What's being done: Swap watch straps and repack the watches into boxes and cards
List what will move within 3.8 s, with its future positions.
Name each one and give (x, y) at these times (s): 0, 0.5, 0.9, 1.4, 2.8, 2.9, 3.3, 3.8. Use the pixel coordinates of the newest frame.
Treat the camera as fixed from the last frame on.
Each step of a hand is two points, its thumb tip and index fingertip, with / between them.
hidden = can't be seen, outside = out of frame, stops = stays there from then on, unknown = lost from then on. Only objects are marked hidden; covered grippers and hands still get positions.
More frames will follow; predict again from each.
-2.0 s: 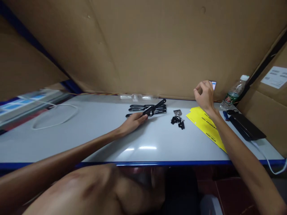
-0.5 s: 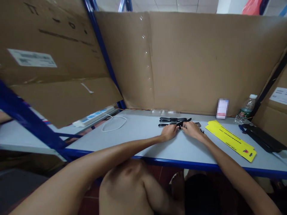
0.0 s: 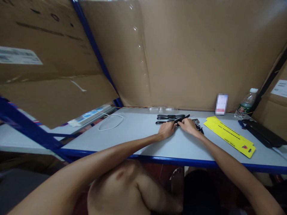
right hand: (179, 123)/(181, 128) (182, 124)/(179, 125) (182, 123)/(178, 125) (183, 122)/(179, 122) (184, 122)/(179, 125) (184, 122)/(179, 124) (185, 120)/(179, 120) (185, 122)/(179, 125)

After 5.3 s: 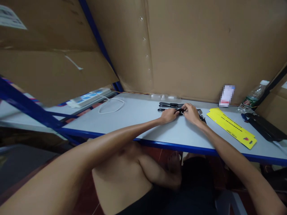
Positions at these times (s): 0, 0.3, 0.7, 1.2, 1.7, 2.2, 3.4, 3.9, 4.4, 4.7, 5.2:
black watch strap: (181, 110) (179, 113) (180, 111) (179, 110) (180, 110) (176, 112) (173, 112) (173, 112) (173, 112) (173, 114) hidden
left hand: (178, 112)/(176, 116) (179, 112)/(177, 117) (179, 112)/(176, 116) (179, 114)/(176, 116) (176, 114)/(176, 117) (175, 114)/(172, 116) (168, 114)/(169, 113) (166, 113)/(166, 110) (164, 112)/(166, 113) (168, 113)/(167, 112) (176, 114)/(175, 103)
right hand: (185, 113)/(181, 110) (186, 114)/(180, 114) (183, 114)/(182, 113) (182, 114)/(181, 113) (185, 117)/(184, 117) (193, 119)/(190, 121) (193, 114)/(190, 115) stops

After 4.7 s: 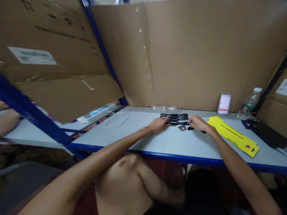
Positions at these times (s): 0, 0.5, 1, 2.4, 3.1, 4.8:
bunch of black watch straps: (174, 118) (175, 118) (174, 118) (169, 118) (160, 119) (157, 121)
left hand: (169, 124)/(168, 122) (176, 124)/(175, 113) (180, 125)/(178, 116) (174, 119)/(176, 115) (166, 118)/(167, 113) (185, 131)/(189, 123)
right hand: (192, 125)/(190, 126) (193, 125)/(190, 125) (193, 125)/(190, 126) (193, 125)/(190, 126) (197, 121)/(195, 121) (192, 131)/(194, 121)

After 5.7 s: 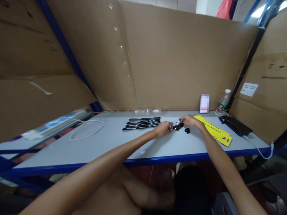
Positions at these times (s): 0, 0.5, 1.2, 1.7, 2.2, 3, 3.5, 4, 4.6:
pile of small black watch parts: (181, 126) (180, 126) (180, 127) (181, 128) (179, 127) (185, 141) stops
left hand: (169, 130)/(172, 131) (168, 128)/(172, 125) (162, 121)/(166, 116) (165, 127)/(167, 126) (168, 126)/(170, 125) (169, 125)/(171, 121) (169, 128)/(173, 125) (169, 131)/(173, 129) (150, 123)/(151, 120)
right hand: (185, 127)/(180, 124) (186, 137)/(185, 134) (170, 124)/(177, 121) (184, 117)/(183, 118) (175, 126)/(180, 119) (188, 128)/(185, 127) (188, 150)/(186, 151) (192, 136)/(190, 137) (174, 125)/(179, 120)

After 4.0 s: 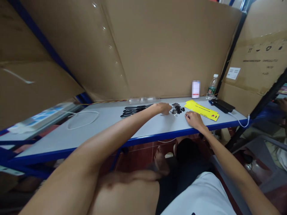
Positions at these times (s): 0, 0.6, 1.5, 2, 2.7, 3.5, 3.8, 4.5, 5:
black watch strap: hidden hidden (155, 113) (158, 113) (158, 113) (165, 115) stops
left hand: (166, 114)/(169, 113) (146, 108)/(147, 106) (154, 115)/(156, 115) (156, 114)/(157, 112) (156, 115)/(156, 112) (162, 118)/(163, 113) (161, 118)/(162, 114) (162, 117)/(161, 116) (162, 117)/(161, 116)
right hand: (187, 116)/(185, 117) (169, 109)/(174, 105) (179, 102)/(179, 105) (177, 114)/(175, 115) (183, 100)/(182, 101) (178, 104)/(178, 104) (165, 108)/(168, 108) (166, 111)/(166, 110) (174, 107)/(173, 106)

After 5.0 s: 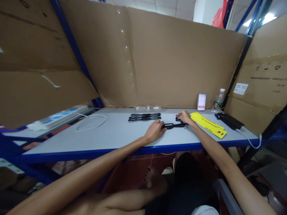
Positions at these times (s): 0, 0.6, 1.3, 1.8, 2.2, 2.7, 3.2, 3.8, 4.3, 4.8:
square metal watch case: (180, 116) (180, 116) (180, 116) (179, 116) (179, 114) (180, 114) (182, 115) (184, 110) (172, 112) (171, 114)
right hand: (179, 118)/(177, 117) (189, 111)/(187, 111) (181, 121)/(181, 116) (178, 118)/(181, 117) (179, 117)/(179, 115) (180, 116)/(181, 112) (182, 114)/(182, 113) (185, 108)/(185, 109) (171, 112)/(173, 112) (171, 115)/(174, 114)

